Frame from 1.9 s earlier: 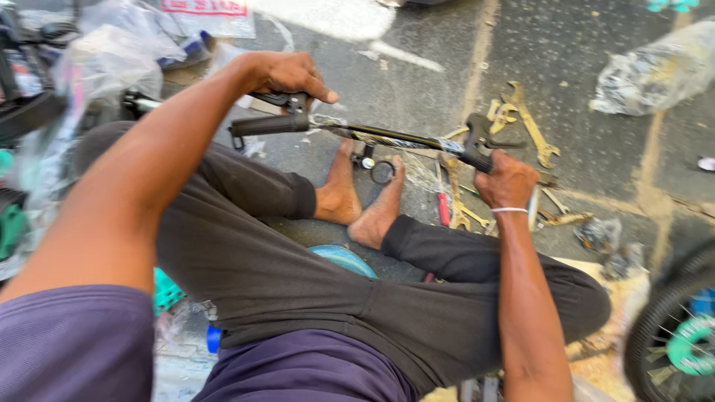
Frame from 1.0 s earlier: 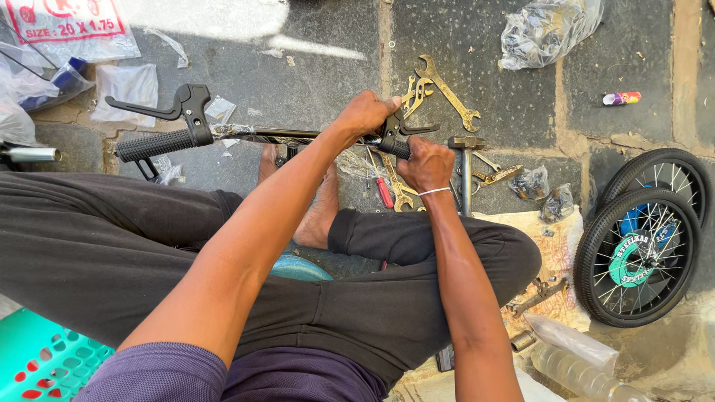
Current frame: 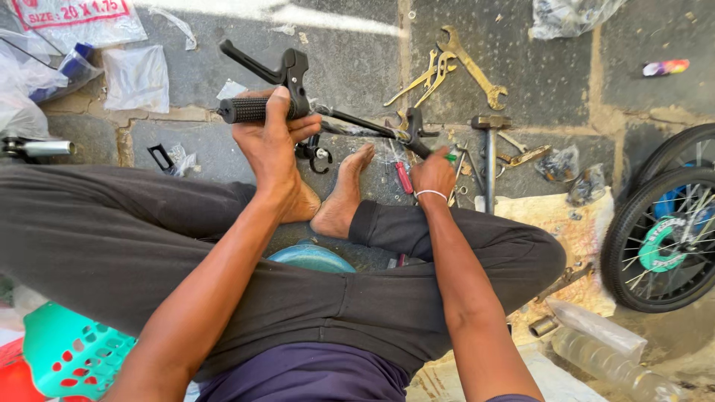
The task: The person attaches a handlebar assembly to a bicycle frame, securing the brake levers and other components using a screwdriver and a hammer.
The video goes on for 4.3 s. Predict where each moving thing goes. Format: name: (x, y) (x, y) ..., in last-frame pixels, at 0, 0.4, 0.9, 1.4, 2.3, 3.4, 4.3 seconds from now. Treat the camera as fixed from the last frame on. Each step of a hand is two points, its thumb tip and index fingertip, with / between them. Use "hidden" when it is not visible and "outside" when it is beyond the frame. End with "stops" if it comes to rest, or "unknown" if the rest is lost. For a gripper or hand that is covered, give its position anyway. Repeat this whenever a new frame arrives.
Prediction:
black handlebar with brake levers: (346, 119) (350, 90) (334, 114) (338, 130) (348, 141) (342, 142) (342, 166)
short red-handled screwdriver: (401, 170) (395, 151) (426, 145) (416, 162) (448, 175) (377, 205) (358, 238)
clear plastic wrapper scrap: (385, 162) (386, 143) (387, 123) (391, 197) (420, 159) (225, 153) (225, 153)
left hand: (277, 90)/(279, 92) (277, 86)/(275, 87) (281, 156)/(282, 134) (294, 186)/(285, 165) (306, 207)/(297, 190) (299, 210)/(292, 184) (310, 247)/(299, 228)
right hand: (426, 162)/(442, 154) (397, 174)/(403, 161) (427, 158)/(428, 149) (431, 168)/(432, 168) (451, 187)/(449, 173) (378, 220)/(382, 200) (366, 263)/(364, 239)

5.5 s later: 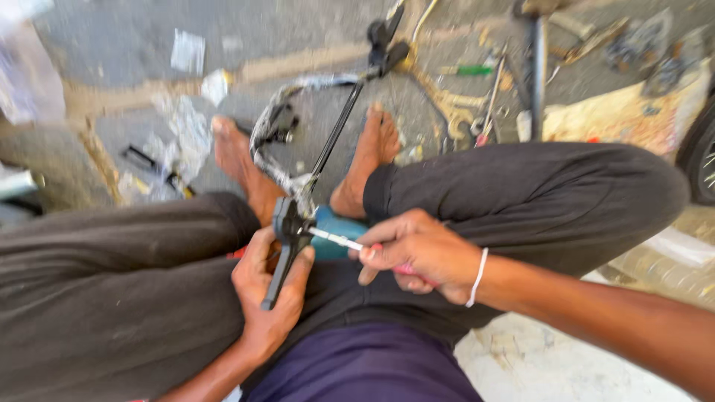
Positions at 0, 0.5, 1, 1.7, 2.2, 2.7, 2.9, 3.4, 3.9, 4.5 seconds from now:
black handlebar with brake levers: (330, 128) (326, 81) (323, 102) (323, 122) (321, 126) (325, 127) (330, 126) (333, 137) (328, 138) (330, 130)
short red-handled screwdriver: (363, 248) (533, 93) (509, 101) (478, 112) stops
long pink-handled screwdriver: hidden hidden hidden (447, 267) (433, 258) (431, 255) (436, 252) (432, 260) (429, 259) (439, 249)
left hand: (307, 249)/(293, 227) (286, 201)/(277, 194) (251, 201)/(243, 192) (250, 227)/(242, 212) (251, 235)/(241, 216) (268, 243)/(260, 231) (278, 242)/(272, 241) (283, 245)/(282, 231) (287, 243)/(279, 213) (292, 241)/(292, 218)
right hand: (364, 250)/(357, 251) (529, 89)/(535, 87) (530, 130)/(544, 126) (487, 299)/(488, 268) (473, 286)/(468, 262) (500, 276)/(474, 245) (500, 286)/(477, 249) (492, 284)/(483, 250) (481, 274)/(480, 245) (484, 275)/(489, 256)

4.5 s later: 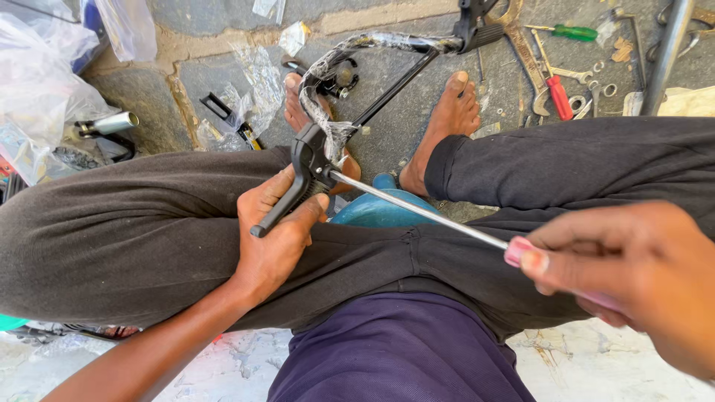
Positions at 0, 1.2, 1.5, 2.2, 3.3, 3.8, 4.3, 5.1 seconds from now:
black handlebar with brake levers: (378, 87) (369, 95) (375, 84) (402, 59) (337, 279) (395, 113) (418, 133) (433, 163)
long pink-handled screwdriver: (475, 234) (458, 242) (473, 241) outside hidden outside (646, 271) (695, 310)
left hand: (321, 198)/(326, 175) (313, 200)/(313, 170) (319, 199)/(319, 162) (288, 193)/(287, 172) (341, 164)/outside (362, 40)/outside (374, 80)/(310, 35) (398, 103)/(361, 68)
right hand: (521, 273)/(533, 253) (523, 277)/(514, 244) (516, 282)/(523, 249) outside unknown

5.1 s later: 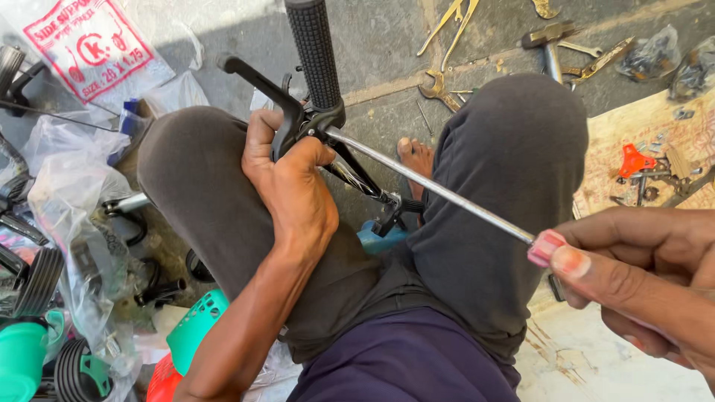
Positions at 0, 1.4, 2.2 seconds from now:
long pink-handled screwdriver: (497, 221) (507, 239) (509, 260)
left hand: (321, 134)/(296, 114) (338, 152)/(313, 126) (350, 145)/(326, 125)
right hand: (558, 251)/(554, 233) (549, 301)/(567, 263) (561, 318)/(587, 292)

